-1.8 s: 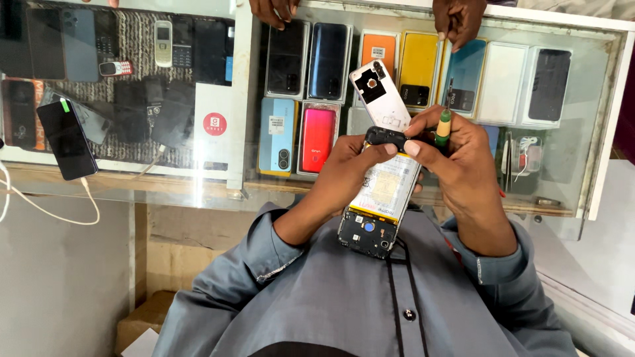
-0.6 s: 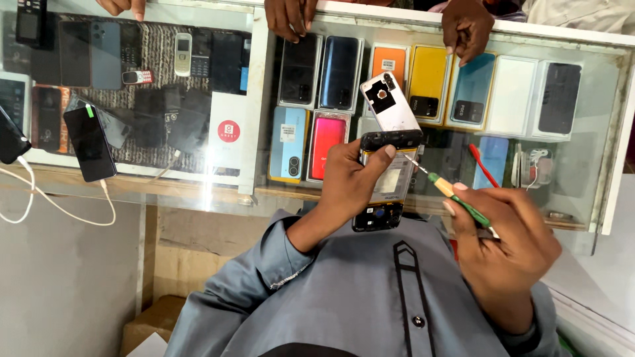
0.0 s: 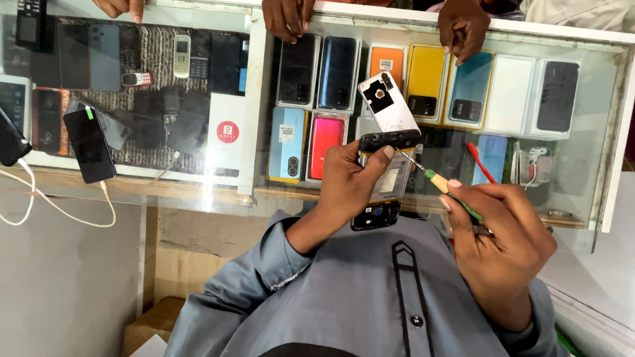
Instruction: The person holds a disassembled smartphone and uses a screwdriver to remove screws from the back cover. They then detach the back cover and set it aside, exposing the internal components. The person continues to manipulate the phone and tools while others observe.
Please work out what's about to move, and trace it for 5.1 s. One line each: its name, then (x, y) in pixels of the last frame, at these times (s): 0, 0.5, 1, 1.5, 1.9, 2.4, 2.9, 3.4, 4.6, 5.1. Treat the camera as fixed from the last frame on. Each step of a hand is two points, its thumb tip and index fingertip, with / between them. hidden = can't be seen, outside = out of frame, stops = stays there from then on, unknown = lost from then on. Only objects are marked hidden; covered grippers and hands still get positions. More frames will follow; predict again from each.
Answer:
disassembled smartphone with exposed battery: (385, 180) (390, 171) (382, 159) (384, 161) (384, 164) (383, 164) (365, 169) (349, 173) (381, 196) (385, 194)
green and yellow screwdriver: (444, 186) (444, 182) (436, 178) (432, 179) (434, 179) (432, 179) (480, 148) (418, 126) (438, 134) (446, 139)
left hand: (389, 149)/(399, 144) (392, 151)/(397, 145) (388, 148)/(392, 134) (388, 151)/(391, 142) (390, 155)/(392, 151) (390, 155)/(389, 148) (370, 136)/(378, 134) (327, 121)/(366, 120) (353, 128)/(408, 134) (361, 131)/(417, 139)
right hand: (447, 195)/(459, 182) (451, 198)/(458, 184) (432, 184)/(452, 169) (430, 184)/(445, 170) (426, 182)/(443, 173) (424, 183)/(437, 170) (488, 159)/(491, 135) (411, 128)/(417, 123) (416, 141)/(414, 141) (420, 147)/(423, 143)

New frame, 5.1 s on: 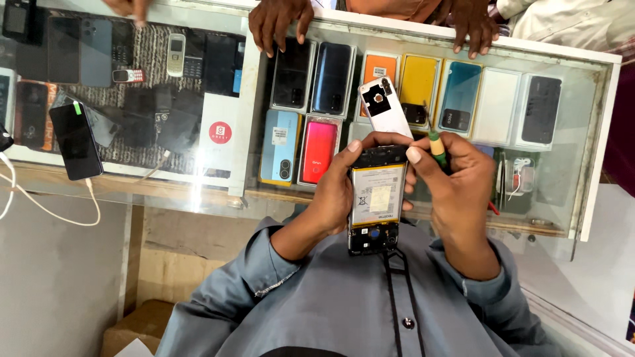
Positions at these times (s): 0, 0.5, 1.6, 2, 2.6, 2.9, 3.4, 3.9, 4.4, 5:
disassembled smartphone with exposed battery: (377, 198) (374, 197) (364, 183) stops
green and yellow screwdriver: (437, 147) (436, 142) (435, 171) (436, 168) (434, 167) (437, 169) (436, 168) (434, 170) (433, 170) (428, 169)
left hand: (356, 137)/(408, 145) (351, 131)/(411, 138) (350, 138)/(390, 139) (359, 148)/(391, 143) (362, 150)/(390, 149) stops
right hand: (411, 153)/(414, 149) (416, 150)/(413, 145) (429, 172)/(437, 157) (429, 173)/(441, 155) (422, 172)/(437, 164) (429, 167)/(439, 159) (426, 163)/(437, 156) (427, 166)/(436, 160) (424, 165)/(434, 159) (416, 174)/(426, 161)

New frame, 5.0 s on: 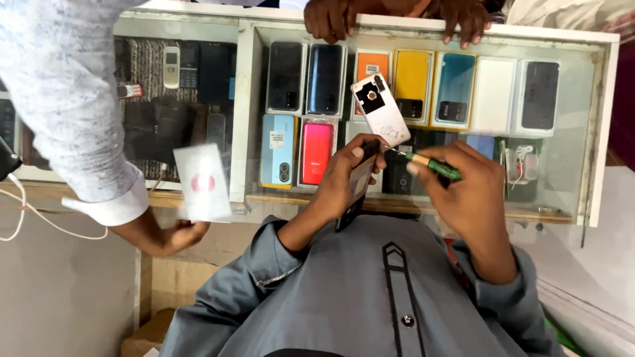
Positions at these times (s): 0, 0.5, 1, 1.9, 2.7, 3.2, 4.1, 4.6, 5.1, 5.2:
disassembled smartphone with exposed battery: (358, 182) (358, 182) (358, 180) (347, 182) (374, 194) (372, 195) (379, 179) (375, 174) (372, 159) (372, 159)
green and yellow screwdriver: (424, 162) (424, 162) (427, 155) hidden (420, 143) (423, 143) (434, 188) (432, 180) stops
left hand: (361, 147)/(385, 144) (361, 144)/(385, 139) (352, 139)/(382, 138) (318, 119)/(371, 126) (352, 112)/(409, 120) (353, 116)/(408, 119) (392, 152)/(410, 131) (388, 150)/(402, 127) (386, 151)/(394, 120) (385, 152)/(391, 120)
right hand: (412, 167)/(422, 154) (414, 168)/(425, 149) (437, 153)/(434, 140) (394, 140)/(396, 132) (397, 149)/(397, 139) (397, 149)/(396, 136) (436, 192)/(444, 180) (435, 183)/(444, 176) (429, 187)/(437, 176) (431, 180)/(441, 174)

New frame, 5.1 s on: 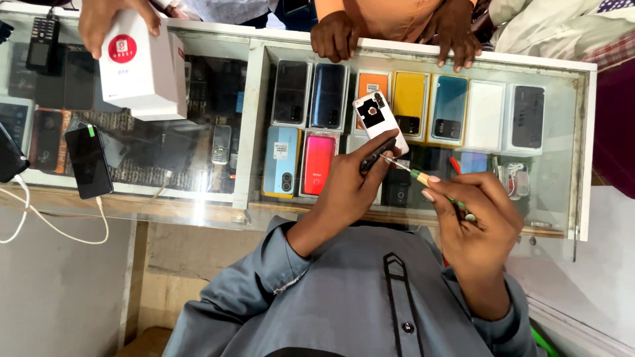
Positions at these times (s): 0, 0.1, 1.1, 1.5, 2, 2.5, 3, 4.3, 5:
disassembled smartphone with exposed battery: (375, 165) (375, 165) (374, 164) (372, 162) (373, 163) (376, 164) (372, 170) (367, 174) (368, 205)
green and yellow screwdriver: (429, 182) (430, 183) (425, 184) (421, 183) (423, 188) (425, 189) (418, 192) (416, 192) (399, 179)
left hand: (388, 157)/(396, 129) (387, 158)/(392, 129) (384, 162)/(387, 133) (380, 165)/(384, 138) (385, 165)/(387, 139) (386, 167)/(388, 143) (381, 169)/(382, 145) (376, 174)/(375, 153) (365, 162)/(394, 162)
right hand: (429, 190)/(437, 178) (431, 183)/(440, 177) (417, 185)/(433, 175) (420, 178)/(427, 176) (417, 183)/(424, 178) (412, 186)/(422, 177) (407, 188)/(414, 180) (408, 186)/(409, 178) (401, 171)/(397, 163)

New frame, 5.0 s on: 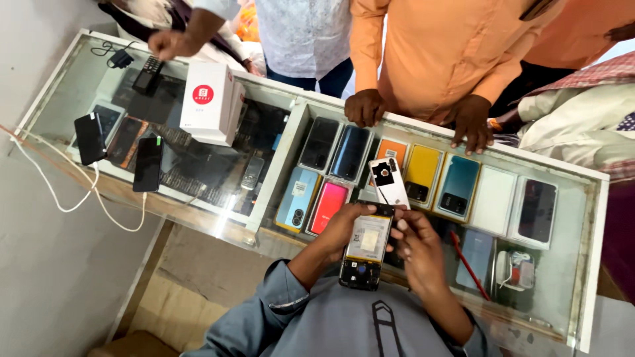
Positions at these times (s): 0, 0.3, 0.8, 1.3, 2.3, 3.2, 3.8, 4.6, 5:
disassembled smartphone with exposed battery: (367, 246) (367, 242) (366, 241) (363, 243) (354, 244) (349, 245) (390, 263) (396, 268) (399, 268)
green and yellow screwdriver: (401, 232) (398, 229) (396, 226) (392, 227) (419, 195) (402, 199) (429, 199) (422, 215) (429, 212)
left hand: (371, 205)/(397, 212) (363, 202)/(395, 205) (354, 201)/(386, 201) (350, 204)/(380, 202) (348, 205)/(374, 200) (305, 192)/(362, 194) (347, 190)/(402, 186) (366, 196)/(410, 189) (372, 196)/(419, 191)
right hand: (403, 223)/(401, 216) (414, 223)/(404, 220) (407, 229)/(404, 223) (395, 235)/(395, 226) (425, 199)/(419, 190) (398, 200)/(397, 194) (412, 209)/(407, 207) (405, 220)/(401, 212) (408, 220)/(403, 213)

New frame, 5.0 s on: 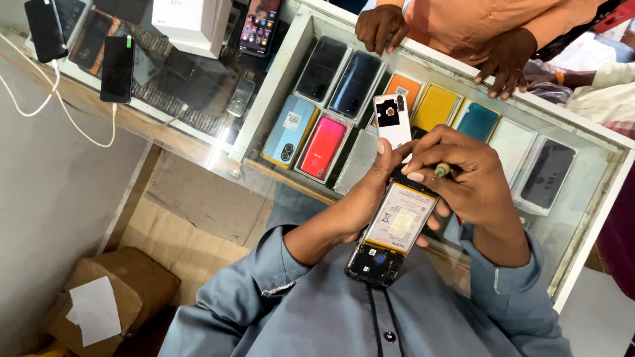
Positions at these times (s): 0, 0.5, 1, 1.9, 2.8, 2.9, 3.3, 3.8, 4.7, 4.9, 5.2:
disassembled smartphone with exposed battery: (393, 227) (398, 226) (389, 202) (391, 166) (388, 166) (389, 163) (387, 166) (384, 165) (368, 187) stops
green and yellow screwdriver: (442, 171) (457, 158) (463, 197) (437, 196) (438, 195) (437, 193) (435, 195) (432, 190) (465, 154) (457, 173) hidden
left hand: (378, 141)/(434, 143) (395, 144)/(452, 153) (407, 164)/(430, 138) (401, 166)/(408, 129) (398, 162)/(407, 130) (397, 163)/(406, 132) (397, 164)/(405, 134) (395, 161)/(402, 136) (380, 143)/(399, 132) (356, 125)/(400, 131) (361, 126)/(407, 133)
right hand: (414, 175)/(411, 167) (421, 169)/(416, 158) (462, 202)/(476, 186) (438, 204)/(453, 194) (435, 195)/(449, 190) (433, 191)/(447, 186) (430, 191)/(444, 186) (428, 190)/(438, 182) (469, 166)/(473, 148) (454, 175)/(467, 155) (439, 173)/(459, 154)

